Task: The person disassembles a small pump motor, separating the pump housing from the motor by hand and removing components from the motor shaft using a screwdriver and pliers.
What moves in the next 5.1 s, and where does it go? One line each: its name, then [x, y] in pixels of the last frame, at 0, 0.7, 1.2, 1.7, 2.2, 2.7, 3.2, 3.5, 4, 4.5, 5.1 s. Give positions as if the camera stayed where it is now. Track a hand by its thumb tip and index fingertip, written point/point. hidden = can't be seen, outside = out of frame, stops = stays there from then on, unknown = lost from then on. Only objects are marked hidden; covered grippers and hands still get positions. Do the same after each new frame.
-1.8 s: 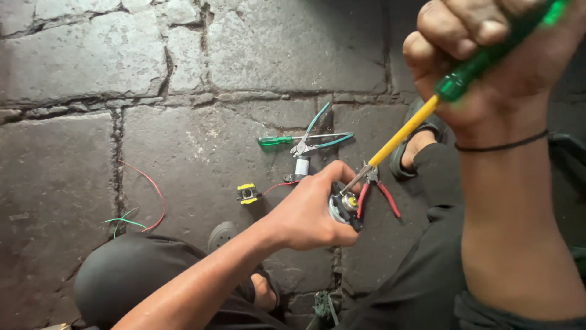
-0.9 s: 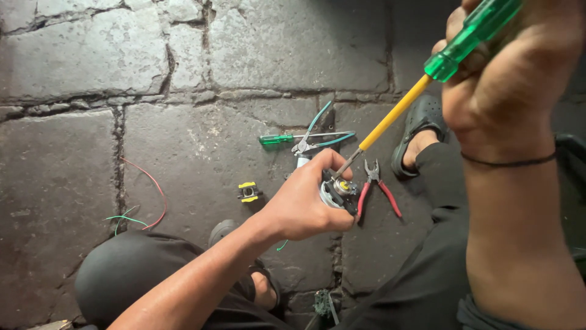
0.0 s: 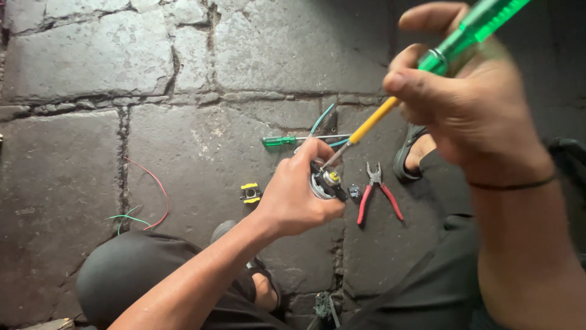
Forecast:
small silver pump motor with black bracket: [325, 182] [319, 174] [320, 178] [315, 175] [316, 175] [312, 172] [315, 177] [308, 176] [310, 187] [314, 184] [309, 170]
green-handled screwdriver with yellow shaft: [421, 75] [403, 67] [421, 55] [338, 132] [330, 133] [398, 90] [405, 92] [344, 122] hidden hidden hidden
small metal screw: hidden hidden hidden hidden hidden [370, 144] [384, 138] hidden hidden hidden hidden
left hand: [338, 199]/[329, 163] [337, 189]/[320, 155] [335, 188]/[319, 152] [328, 180]/[312, 128] [327, 176]/[313, 125] [345, 177]/[313, 144] [352, 177]/[336, 151] [346, 179]/[320, 138] [348, 192]/[297, 162] [350, 193]/[300, 162] [342, 177]/[298, 150]
right hand: [393, 76]/[406, 23] [349, 127]/[345, 96] [375, 105]/[360, 96] [328, 168]/[330, 157] [325, 168]/[334, 162] [381, 139]/[373, 138] [391, 132]/[382, 137] [337, 148]/[338, 155] [336, 179]/[346, 181] [332, 183]/[349, 186] [314, 198]/[317, 200]

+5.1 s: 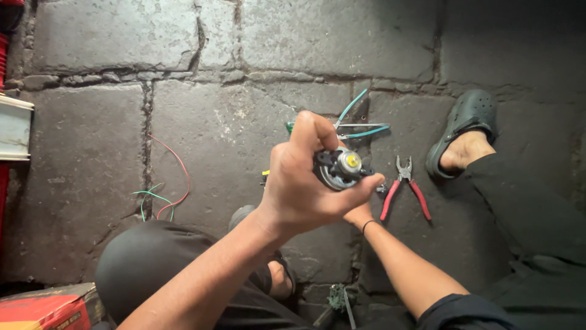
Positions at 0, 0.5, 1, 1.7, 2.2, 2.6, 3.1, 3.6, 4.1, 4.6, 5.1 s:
small silver pump motor with black bracket: [340, 169] [338, 164] [340, 165] [354, 188] [360, 212] [353, 196] [356, 197] [341, 177] [356, 186] [359, 189] [333, 156]
green-handled screwdriver with yellow shaft: hidden [342, 213] [336, 201] stops
left hand: [377, 180]/[329, 146] [374, 172]/[329, 140] [369, 178]/[334, 127] [372, 210]/[360, 174] [364, 254]/[386, 222] [367, 218]/[360, 182] [369, 197]/[360, 174] [366, 175]/[340, 122] [366, 195]/[351, 94] [360, 191]/[371, 100] [372, 181]/[350, 124]
right hand: [335, 187]/[337, 188] [336, 198]/[339, 191] [334, 184]/[332, 173] [380, 206]/[362, 166] [388, 219]/[369, 190] [374, 207]/[376, 172] [366, 213]/[391, 184] [372, 201]/[390, 219] [364, 205]/[386, 176] [365, 182]/[390, 188] [392, 142]/[400, 152]

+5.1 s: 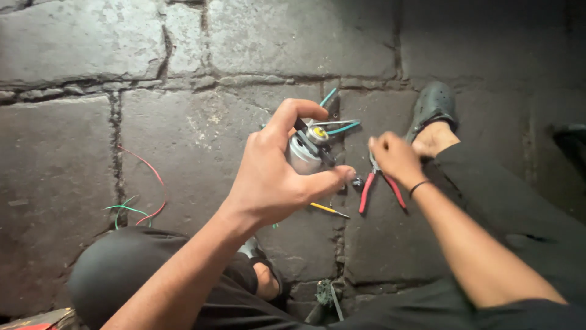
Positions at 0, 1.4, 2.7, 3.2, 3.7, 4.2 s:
small silver pump motor with black bracket: [308, 150] [293, 148] [288, 138] [274, 130] [271, 149] [276, 158]
long green-handled flat screwdriver with bare steel shaft: [319, 124] [319, 124] outside [419, 177] [435, 187] [456, 185]
left hand: [345, 171]/[322, 120] [330, 153]/[299, 119] [259, 81]/[319, 104] [240, 77]/[300, 102] [253, 82]/[309, 127] [273, 97]/[306, 145]
right hand: [371, 139]/[379, 148] [308, 142]/[308, 141] [521, 22]/[445, 13] [472, 227]/[467, 183] [505, 230]/[492, 202] [530, 228]/[509, 198]

